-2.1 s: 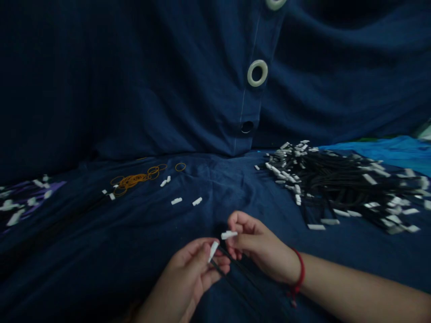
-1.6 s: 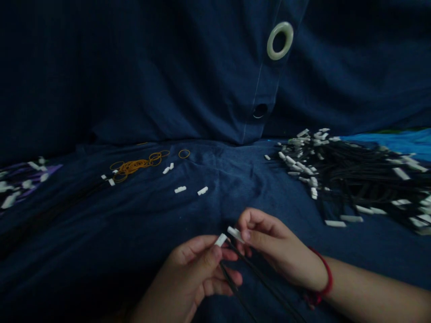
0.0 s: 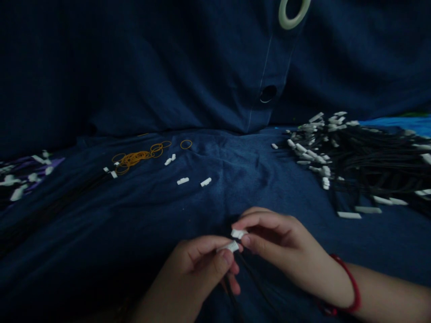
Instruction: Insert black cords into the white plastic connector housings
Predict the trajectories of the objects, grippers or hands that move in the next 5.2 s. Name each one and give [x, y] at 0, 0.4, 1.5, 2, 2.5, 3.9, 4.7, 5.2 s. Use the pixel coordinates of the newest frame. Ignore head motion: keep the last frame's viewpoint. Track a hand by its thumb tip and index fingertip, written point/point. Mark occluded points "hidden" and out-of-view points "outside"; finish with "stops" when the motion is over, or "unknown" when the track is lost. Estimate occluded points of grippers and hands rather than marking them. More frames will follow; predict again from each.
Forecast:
black cord bundle with white connector housings: [234, 244] [236, 256] [234, 251] [230, 248] [224, 240] stops
left hand: [234, 249]/[245, 263] [245, 262]/[246, 276] [232, 261]/[237, 244] [225, 252]/[233, 235] [218, 240]/[225, 225] [220, 242]/[228, 228] [224, 241]/[229, 228] [228, 245]/[234, 231]
right hand: [245, 239]/[234, 232] [251, 251]/[232, 249] [245, 272]/[243, 288] [268, 257]/[257, 253] unknown

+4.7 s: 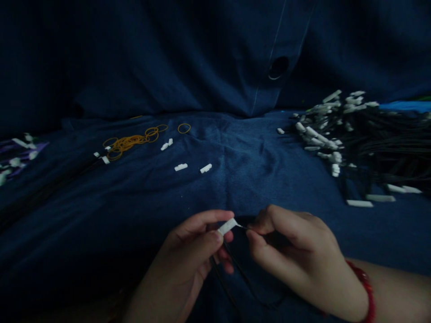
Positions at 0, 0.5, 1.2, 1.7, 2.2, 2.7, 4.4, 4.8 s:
black cord bundle with white connector housings: [227, 228] [229, 229] [233, 232] [233, 230] [234, 233] [235, 233] [230, 231] [226, 225]
left hand: [226, 231]/[233, 217] [231, 235]/[237, 220] [229, 234]/[238, 221] [224, 231]/[228, 218] [228, 238]/[233, 227] [231, 235]/[238, 225] [225, 229]/[232, 218] [221, 227]/[224, 215]
right hand: [253, 238]/[260, 249] [247, 241]/[259, 254] [258, 236]/[252, 228] [281, 263]/[277, 282] [259, 267]/[244, 273] [249, 261]/[246, 282] [345, 198]/[315, 211] [258, 233]/[268, 251]

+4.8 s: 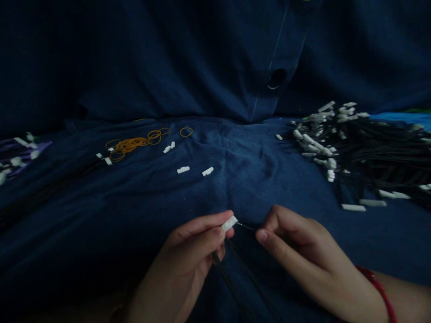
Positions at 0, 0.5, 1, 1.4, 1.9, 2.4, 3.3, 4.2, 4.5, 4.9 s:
black cord bundle with white connector housings: [229, 225] [229, 225] [232, 227] [239, 237] [234, 230] [236, 231] [240, 235] [235, 230] stops
left hand: [225, 227]/[227, 215] [223, 228]/[226, 216] [233, 230]/[235, 218] [237, 240]/[243, 228] [230, 231]/[237, 221] [233, 232]/[240, 220] [237, 238]/[243, 226] [234, 232]/[239, 221] [234, 232]/[239, 220] [231, 232]/[236, 222]
right hand: [260, 233]/[270, 251] [260, 235]/[269, 252] [254, 242]/[264, 258] [255, 247]/[257, 261] [287, 242]/[273, 248] unknown

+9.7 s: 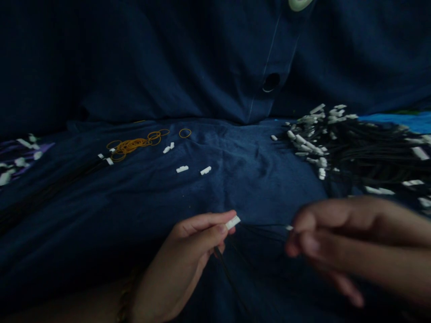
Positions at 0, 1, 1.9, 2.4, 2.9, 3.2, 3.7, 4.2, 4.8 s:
black cord bundle with white connector housings: [232, 224] [233, 224] [234, 227] [237, 233] [237, 234] [236, 231] [237, 233] [231, 224] [230, 223]
left hand: [229, 224]/[236, 215] [229, 226]/[235, 217] [231, 229]/[238, 221] [235, 236]/[246, 224] [235, 237]/[244, 222] [233, 234]/[241, 218] [236, 234]/[245, 223] [229, 223]/[236, 216] [229, 221]/[236, 214]

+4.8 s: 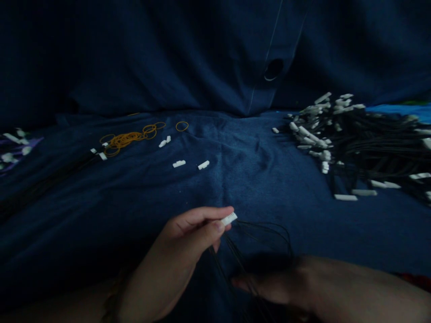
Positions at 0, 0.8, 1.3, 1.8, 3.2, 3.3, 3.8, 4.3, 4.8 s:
black cord bundle with white connector housings: [228, 221] [230, 222] [228, 221] [227, 219] [224, 216] [225, 216] [224, 216] stops
left hand: [227, 219]/[235, 211] [228, 223]/[237, 213] [227, 221]/[236, 214] [225, 219]/[232, 212] [221, 216]/[228, 209] [221, 216]/[228, 209] [222, 213]/[228, 205] [219, 213]/[226, 204] [219, 213]/[225, 204]
right hand: [298, 309]/[240, 297] [244, 251]/[238, 270] unknown

